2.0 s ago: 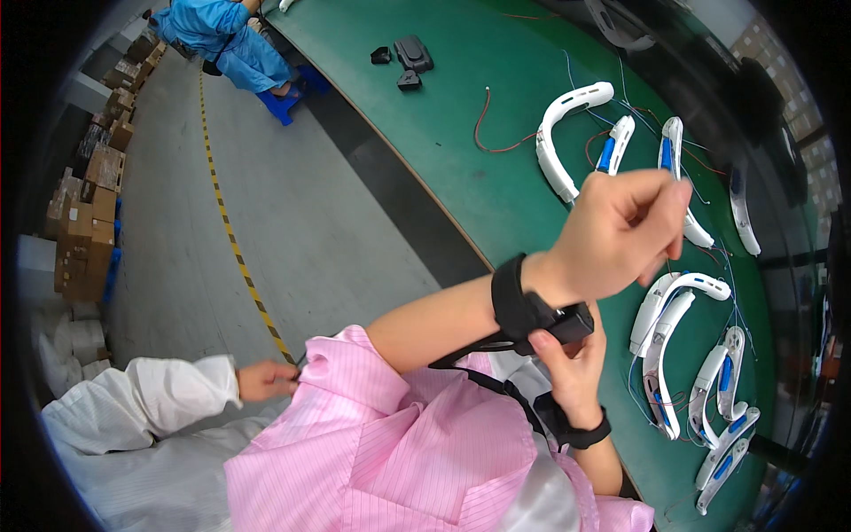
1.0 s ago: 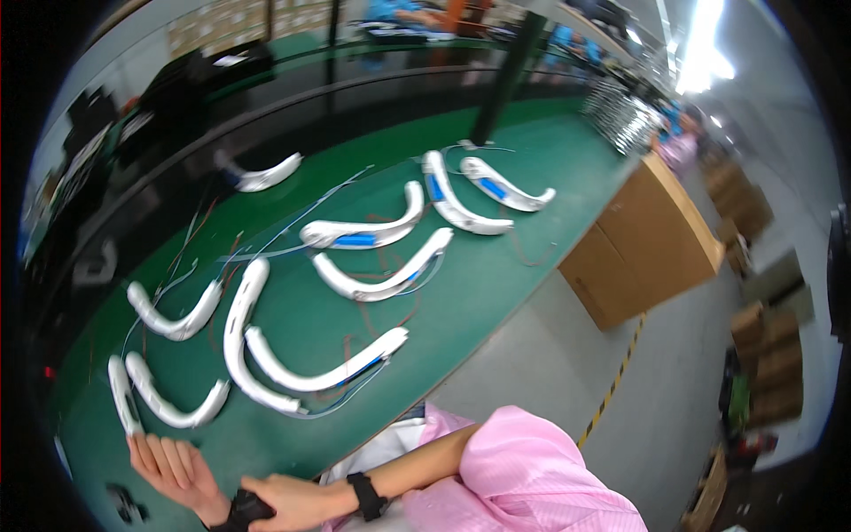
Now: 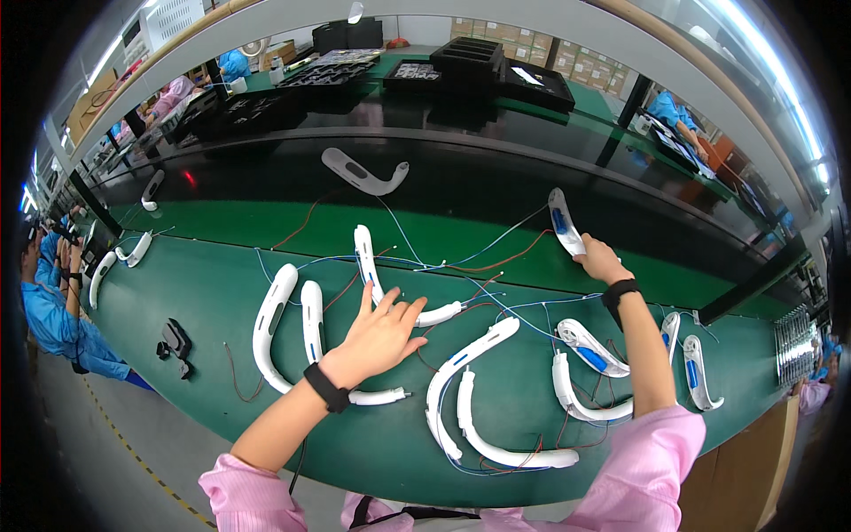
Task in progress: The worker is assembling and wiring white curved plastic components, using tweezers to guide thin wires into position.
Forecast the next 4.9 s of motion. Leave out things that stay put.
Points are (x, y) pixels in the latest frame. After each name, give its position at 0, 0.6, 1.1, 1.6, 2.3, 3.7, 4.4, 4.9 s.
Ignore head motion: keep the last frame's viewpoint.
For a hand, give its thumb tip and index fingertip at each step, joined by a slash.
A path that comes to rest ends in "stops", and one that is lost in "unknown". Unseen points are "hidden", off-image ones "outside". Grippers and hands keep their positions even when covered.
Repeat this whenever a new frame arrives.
white curved plastic housing: (265, 332) (265, 332) (265, 332) (265, 332) (214, 316) (209, 310) stops
white curved plastic housing: (314, 339) (285, 330) (267, 374) (267, 374) (231, 333) (220, 332) stops
white curved plastic housing: (374, 282) (305, 321) (283, 354) (283, 354) (248, 321) (233, 321) stops
white curved plastic housing: (565, 226) (600, 336) (581, 348) (551, 359) (350, 336) (299, 353) stops
white curved plastic housing: (441, 383) (441, 383) (441, 383) (318, 316) (273, 303) stops
white curved plastic housing: (489, 450) (489, 450) (504, 456) (343, 408) (250, 385) stops
white curved plastic housing: (569, 403) (569, 403) (569, 403) (502, 414) (307, 384) hidden hidden hidden
white curved plastic housing: (593, 352) (593, 352) (568, 385) (533, 397) (333, 367) (286, 376) stops
white curved plastic housing: (669, 335) (669, 335) (669, 335) (669, 335) (669, 335) (669, 335) (406, 373) (330, 382)
white curved plastic housing: (695, 376) (695, 376) (695, 376) (695, 376) (695, 376) (693, 369) (474, 360) (397, 387)
white curved plastic housing: (362, 178) (362, 178) (362, 178) (362, 178) (362, 178) (362, 178) (362, 178) (581, 213)
left hand: (420, 338)/(419, 301) (288, 389)/(305, 381) (489, 457)/(515, 432) (335, 399)/(348, 401) (245, 379)/(264, 364) (289, 463)/(311, 427) (459, 442)/(463, 421) (431, 466)/(431, 423)
right hand: (576, 259)/(584, 245) (615, 386)/(618, 375) (568, 411)/(587, 396) (518, 441)/(559, 390) (323, 412)/(353, 361) (699, 377)/(709, 370) (477, 385)/(492, 374) (589, 235)/(591, 219)

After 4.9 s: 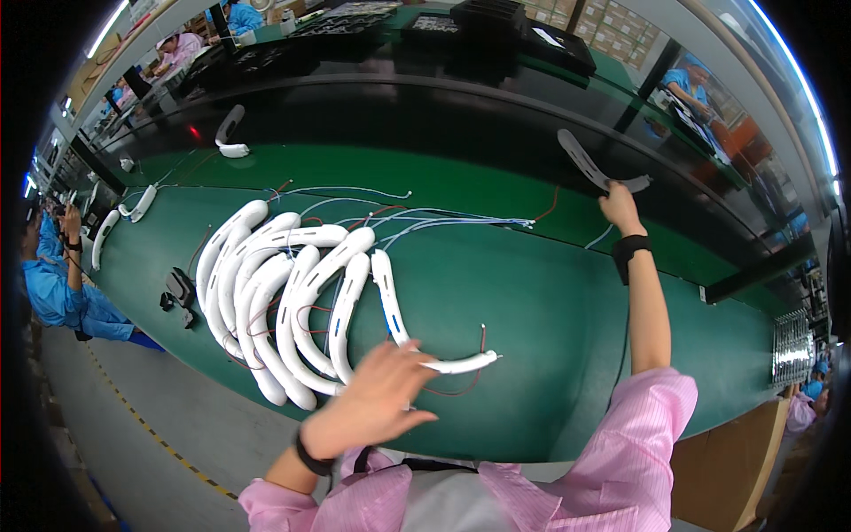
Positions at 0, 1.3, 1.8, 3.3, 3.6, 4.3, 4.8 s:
white curved plastic housing: (402, 332) (357, 337) stops
white curved plastic housing: (596, 173) (496, 466) (440, 412) (501, 435) (490, 424) (492, 419) (498, 424)
left hand: (432, 417)/(435, 371) (481, 309)/(531, 358) (395, 328)/(469, 314) (463, 390)/(505, 343) (432, 371)/(496, 331) (421, 367)/(498, 329) (444, 384)/(507, 337)
right hand: (602, 197)/(605, 182) (506, 375)/(490, 367) (498, 450)/(494, 449) (522, 424)/(526, 414) (516, 433)/(520, 424) (499, 435)/(506, 425) (505, 435)/(510, 426)

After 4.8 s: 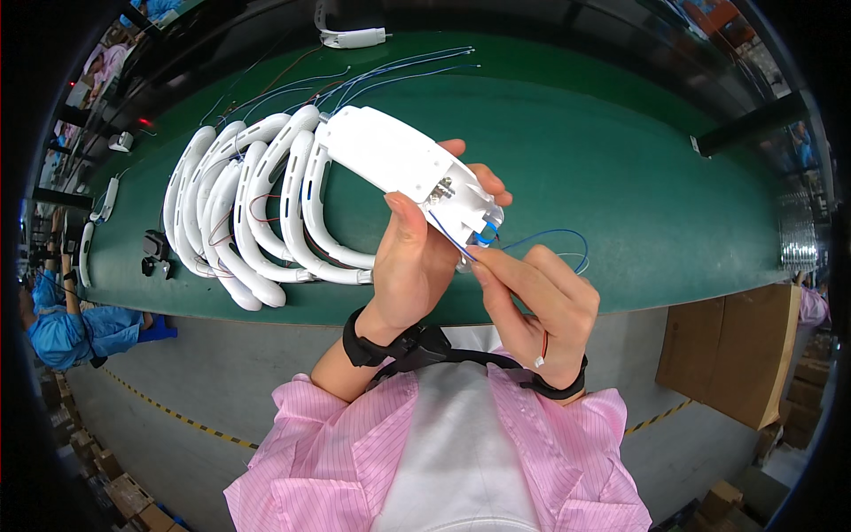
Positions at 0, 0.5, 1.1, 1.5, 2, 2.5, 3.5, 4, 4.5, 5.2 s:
white curved plastic housing: (420, 180) (423, 175) (432, 178) (437, 183) (469, 180) (546, 243) (419, 149) (424, 162) (449, 167) (473, 185)
left hand: (379, 191)/(460, 144) (399, 201)/(475, 150) (430, 216)/(481, 151) (456, 234)/(496, 164) (485, 228)/(500, 165) (489, 303)/(558, 228) (417, 149)/(422, 96) (419, 148)/(419, 102) (428, 141)/(452, 111) (472, 184)/(487, 138)

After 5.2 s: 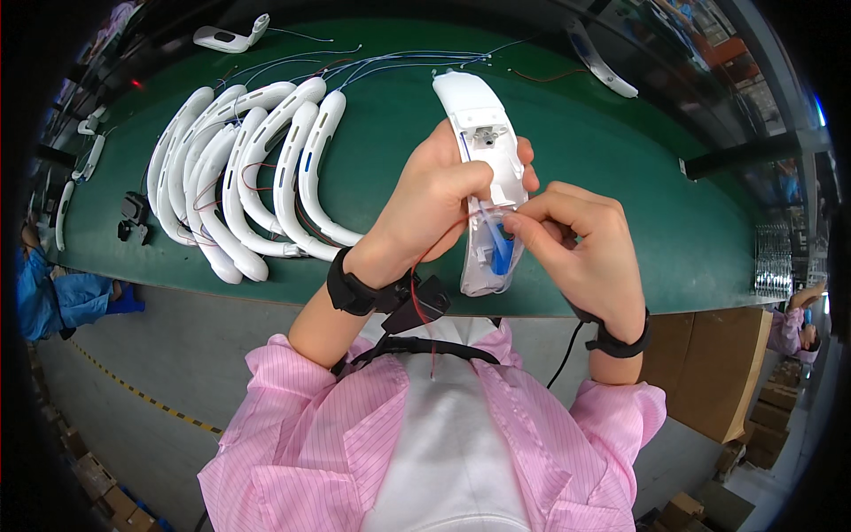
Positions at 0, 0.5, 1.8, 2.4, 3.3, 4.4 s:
white curved plastic housing: (489, 173) (495, 187) (475, 159) (466, 154) (471, 160) (577, 239)
left hand: (491, 171)/(508, 130) (484, 216)/(518, 164) (441, 142)/(486, 122) (472, 171)/(494, 135) (489, 192)/(518, 153) (537, 273)/(558, 254)
right hand: (525, 227)/(524, 223) (675, 170)/(666, 170) (512, 234)/(516, 232) (527, 219)/(536, 211) (533, 229)/(544, 219) (639, 191)/(622, 167)

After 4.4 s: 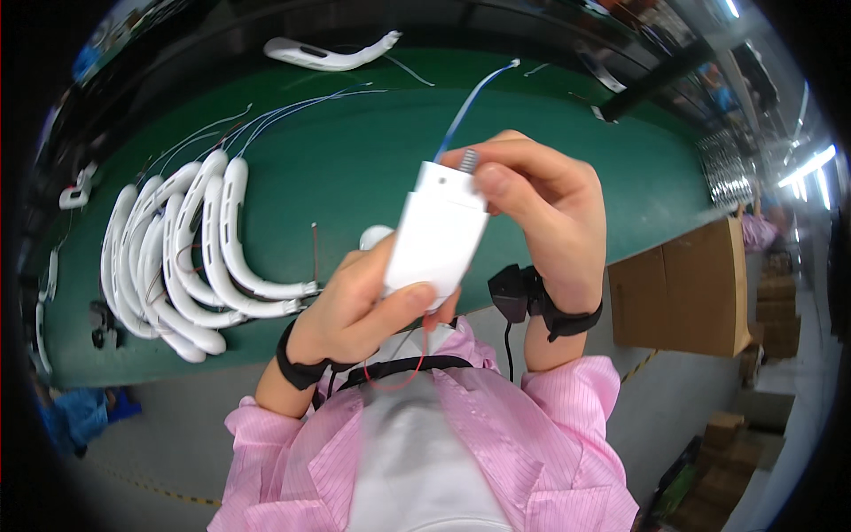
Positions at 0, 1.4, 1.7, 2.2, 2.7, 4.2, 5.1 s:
white curved plastic housing: (436, 239) (322, 179) (314, 197) (221, 219) stops
white curved plastic housing: (601, 70) (620, 74) (617, 86) (554, 69) (464, 99) (376, 107) (292, 192)
left hand: (424, 280)/(449, 253) (318, 128)/(288, 125) (307, 152)/(265, 129) (351, 145)/(346, 125) (397, 177)/(406, 183) (378, 233)/(363, 193) (315, 252)/(304, 224)
right hand: (503, 163)/(484, 145) (563, 87)/(573, 91) (556, 76)/(554, 86) (512, 117)/(515, 112) (528, 371)/(517, 362) (393, 152)/(401, 146) (423, 53)/(436, 39)

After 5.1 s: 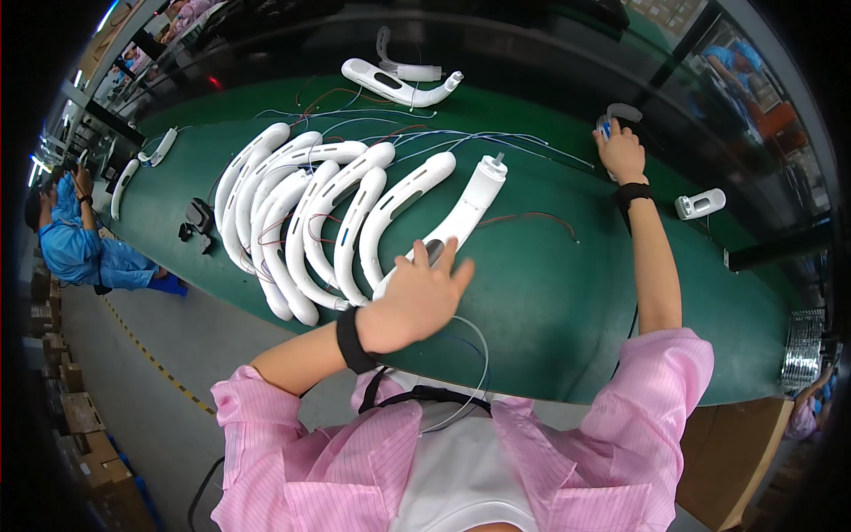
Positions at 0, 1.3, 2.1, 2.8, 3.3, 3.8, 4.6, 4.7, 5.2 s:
white curved plastic housing: (452, 229) (417, 218) (394, 205) stops
white curved plastic housing: (699, 203) (625, 283) (630, 304) (601, 364) (586, 311) (551, 270) (459, 219) (457, 221) (468, 243)
white curved plastic housing: (612, 124) (707, 245) stops
white curved plastic housing: (400, 90) (400, 90) (400, 90) (400, 90) (400, 90) (400, 90) (626, 146) (633, 153) (621, 192)
left hand: (441, 284)/(444, 255) (427, 268)/(410, 243) (409, 255)/(392, 246) (530, 317)/(516, 286) (569, 326)/(527, 245) (533, 311)/(503, 237) (451, 243)/(432, 200) (451, 247)/(430, 202) (455, 283)/(434, 236)
right hand: (600, 134)/(616, 124) (637, 287)/(650, 265) (628, 320)/(635, 298) (591, 352)/(594, 321) (574, 326)/(578, 305) (647, 239)/(649, 224) (647, 154)/(651, 142) (655, 154)/(659, 143) (625, 188)/(599, 188)

